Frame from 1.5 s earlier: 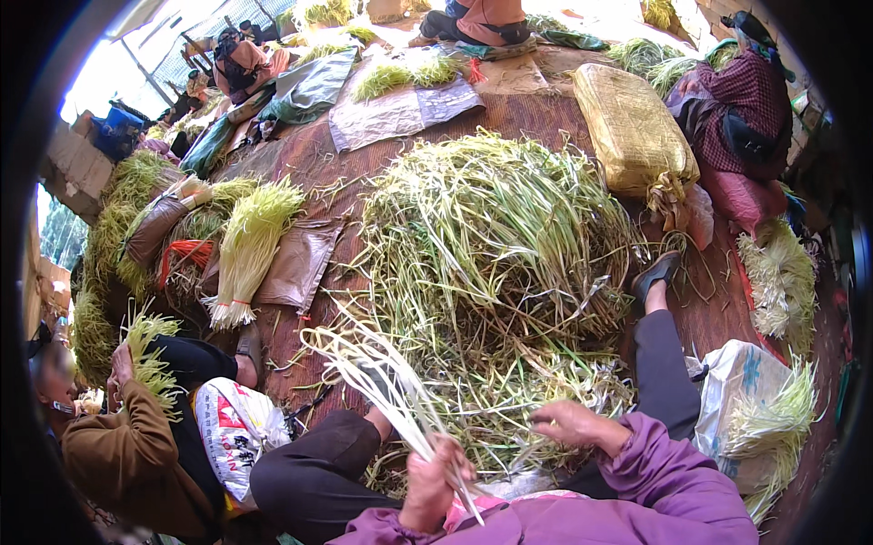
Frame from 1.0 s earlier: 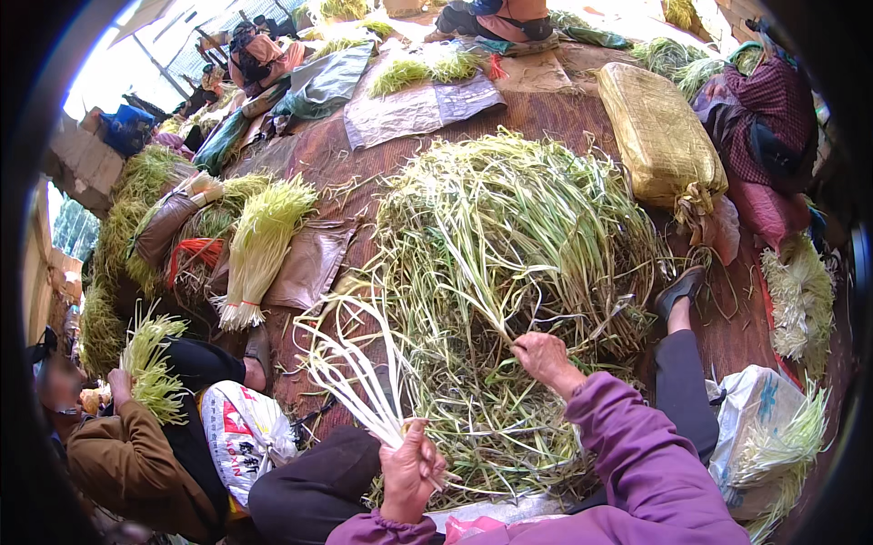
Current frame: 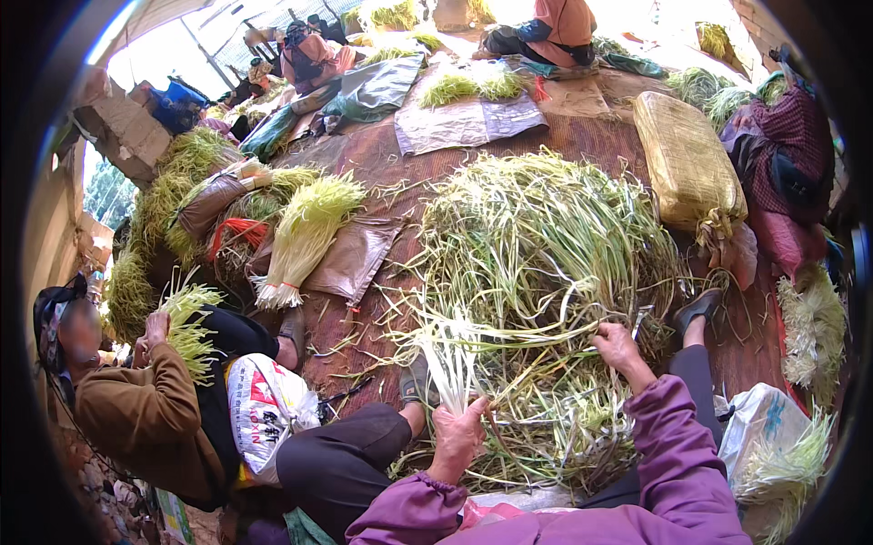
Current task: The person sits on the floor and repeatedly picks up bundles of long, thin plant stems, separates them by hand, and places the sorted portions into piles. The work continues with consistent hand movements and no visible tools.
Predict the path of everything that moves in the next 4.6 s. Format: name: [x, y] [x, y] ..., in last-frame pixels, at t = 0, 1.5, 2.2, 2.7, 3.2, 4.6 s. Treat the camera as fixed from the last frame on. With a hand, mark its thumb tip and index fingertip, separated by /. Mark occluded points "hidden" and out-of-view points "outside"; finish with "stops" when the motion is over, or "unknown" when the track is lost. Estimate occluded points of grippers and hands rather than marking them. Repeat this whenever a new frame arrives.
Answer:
bunch of peeled white stems: [452, 377] [425, 372] [466, 382] [490, 390] [462, 377] [433, 383]
left hand: [481, 399]/[480, 397] [455, 386]/[447, 380] [502, 402]/[492, 388] [521, 411]/[513, 412] [482, 391]/[490, 397] [460, 386]/[469, 386]
right hand: [584, 339]/[587, 340] [615, 371]/[627, 372] [499, 389]/[502, 366] [514, 364]/[508, 347] [517, 406]/[510, 396] [580, 456]/[585, 453]

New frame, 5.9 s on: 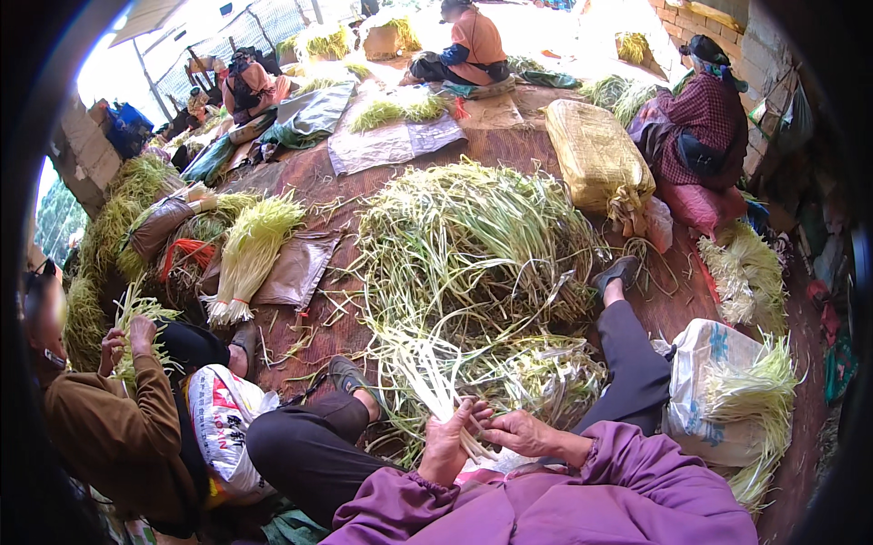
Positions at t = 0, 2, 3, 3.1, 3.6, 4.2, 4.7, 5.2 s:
bunch of peeled white stems: [436, 391] [368, 344] [407, 337] [412, 336] [392, 335] [405, 336] [415, 339] [401, 340]
left hand: [464, 400]/[471, 398] [398, 347]/[393, 348] [435, 352]/[429, 349] [441, 354]/[434, 351] [422, 349]/[417, 347] [436, 348]/[437, 345] [443, 357]/[442, 354] [428, 350]/[432, 349]
right hand: [482, 435]/[480, 439] [549, 334]/[548, 337] [469, 348]/[469, 367] [450, 374]/[457, 388] [500, 366]/[486, 354] [446, 364]/[444, 361] [505, 307]/[500, 313] [456, 389]/[460, 401]

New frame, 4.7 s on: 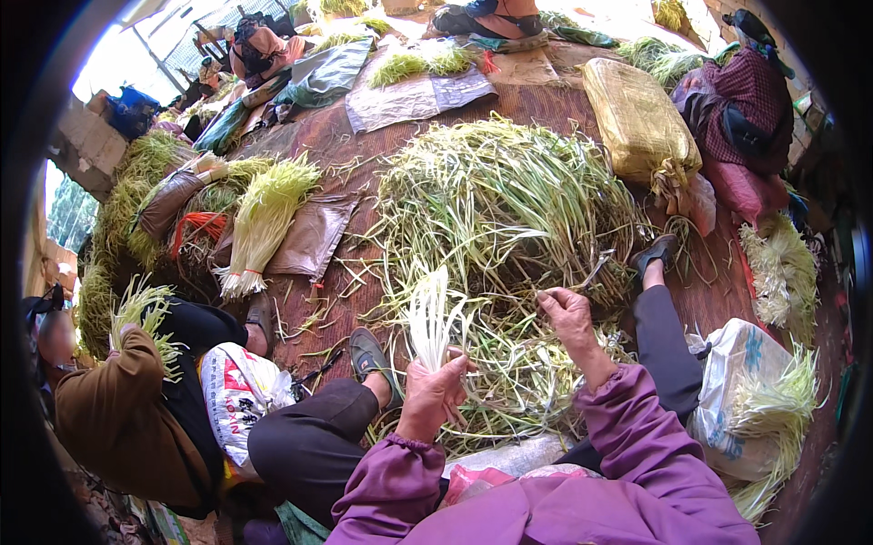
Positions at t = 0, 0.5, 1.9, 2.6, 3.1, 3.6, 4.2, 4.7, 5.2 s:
bunch of peeled white stems: [431, 334] [415, 333] [414, 343] [394, 344] [421, 341] [427, 343] [436, 333] [442, 328] [395, 329]
unpeeled green stalks: hidden hidden hidden [467, 296] [450, 321] [457, 324] [533, 288] hidden hidden
left hand: [462, 357]/[461, 351] [445, 347]/[450, 344] [439, 353]/[449, 354] [418, 346]/[426, 350] [455, 356]/[455, 359] [461, 357]/[462, 362] [461, 355]/[456, 357] [478, 350]/[473, 347] [431, 341]/[425, 334]
right hand: [536, 296]/[530, 301] [475, 390]/[479, 401] [471, 399]/[474, 391] [472, 337]/[484, 339] [473, 425]/[481, 417] [471, 351]/[469, 353] [529, 332]/[528, 332] [487, 361]/[485, 364] [565, 369]/[584, 369]

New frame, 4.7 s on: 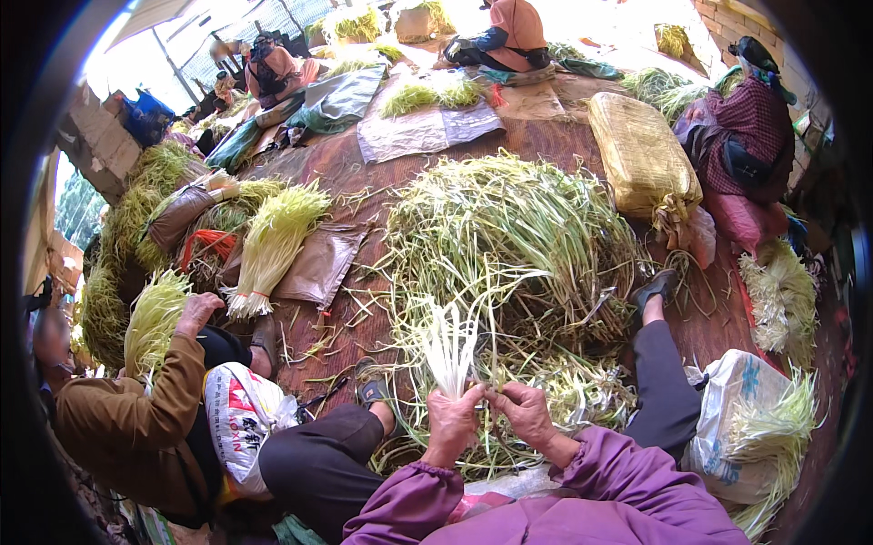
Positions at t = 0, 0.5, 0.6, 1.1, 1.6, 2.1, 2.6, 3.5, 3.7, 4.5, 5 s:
bunch of peeled white stems: [449, 364] [404, 364] [412, 362] [399, 360] [388, 366] [396, 369] [402, 365] [425, 373] [409, 370] [378, 368] [403, 373]
left hand: [482, 385]/[477, 383] [438, 376]/[432, 369] [444, 376]/[440, 368] [429, 371]/[428, 366] [412, 371]/[425, 375] [414, 369]/[425, 370] [421, 369]/[430, 369] [451, 383]/[456, 383] [439, 380]/[445, 383] [404, 373]/[408, 370] [422, 377]/[430, 379]
right hand: [491, 396]/[488, 398] [565, 403]/[583, 403] [540, 388]/[543, 383] [485, 420]/[482, 422] [560, 406]/[564, 411] [487, 424]/[487, 433] [486, 435]/[480, 408] [502, 419]/[500, 435] [564, 468]/[567, 461] [524, 409]/[530, 404] [499, 352]/[506, 349]

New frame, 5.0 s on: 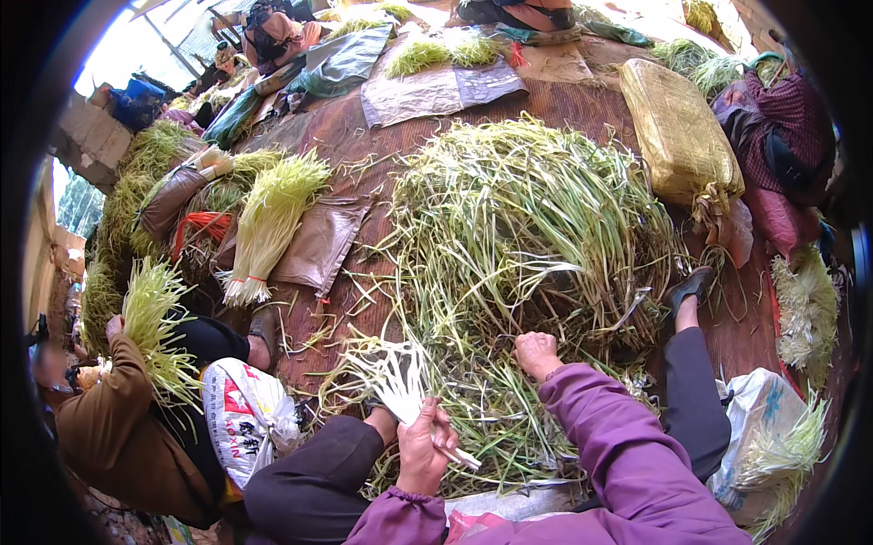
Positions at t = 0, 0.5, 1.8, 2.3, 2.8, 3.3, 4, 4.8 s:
bunch of peeled white stems: [404, 394] [437, 392] [444, 385] [391, 386] [404, 387] [401, 388] [382, 389] [421, 396]
unpeeled green stalks: [494, 302] [470, 370] hidden hidden hidden hidden hidden hidden
left hand: [426, 399]/[436, 400] [471, 409]/[466, 409] [470, 411]/[472, 403] [423, 398]/[421, 393] [430, 400]/[437, 396] [426, 399]/[431, 395] [405, 390]/[414, 389] [448, 400]/[453, 402]
right hand: [516, 351]/[523, 347] [487, 457]/[501, 454] [490, 415]/[484, 406] [546, 418]/[555, 416] [481, 417]/[470, 406] [492, 439]/[485, 441] [604, 389]/[612, 401] [496, 430]/[501, 451]

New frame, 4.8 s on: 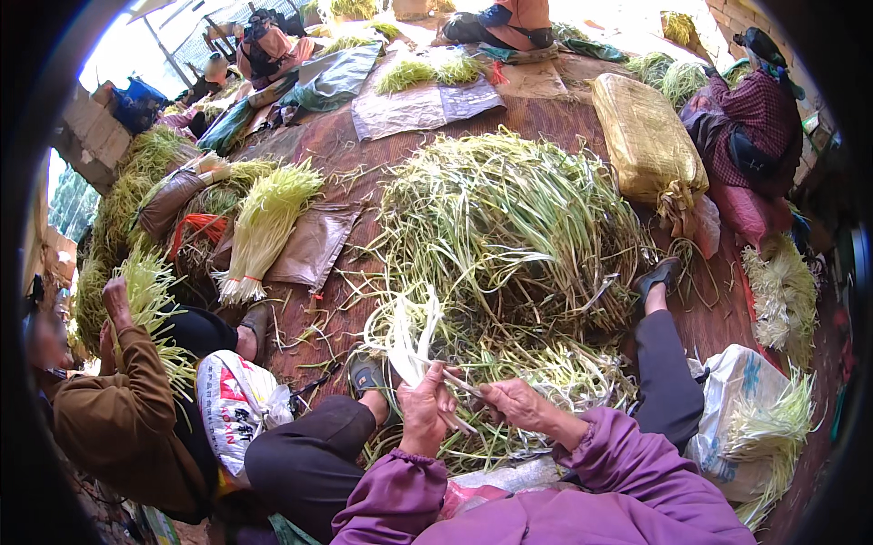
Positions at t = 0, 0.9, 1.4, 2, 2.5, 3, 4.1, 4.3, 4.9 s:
bunch of peeled white stems: [412, 360] [338, 349] [427, 360] [411, 358] [436, 359] [437, 361] [454, 362] [435, 354] [385, 347]
unpeeled green stalks: hidden hidden [451, 328] [437, 331] [461, 337] [469, 341] [482, 355] [483, 361] hidden
left hand: [436, 363]/[441, 366] [367, 352]/[372, 353] [454, 370]/[454, 371] [445, 370]/[446, 371] [461, 371]/[462, 370] [465, 373]/[467, 376] [470, 380]/[480, 382] [464, 367]/[466, 375] [419, 356]/[415, 352]
right hand: [481, 390]/[487, 413] [506, 334]/[514, 330] [476, 426]/[470, 423] [489, 401]/[493, 401] [470, 367]/[471, 357] [489, 387]/[498, 385] [490, 373]/[483, 381] [484, 374]/[477, 371] [585, 397]/[600, 397]

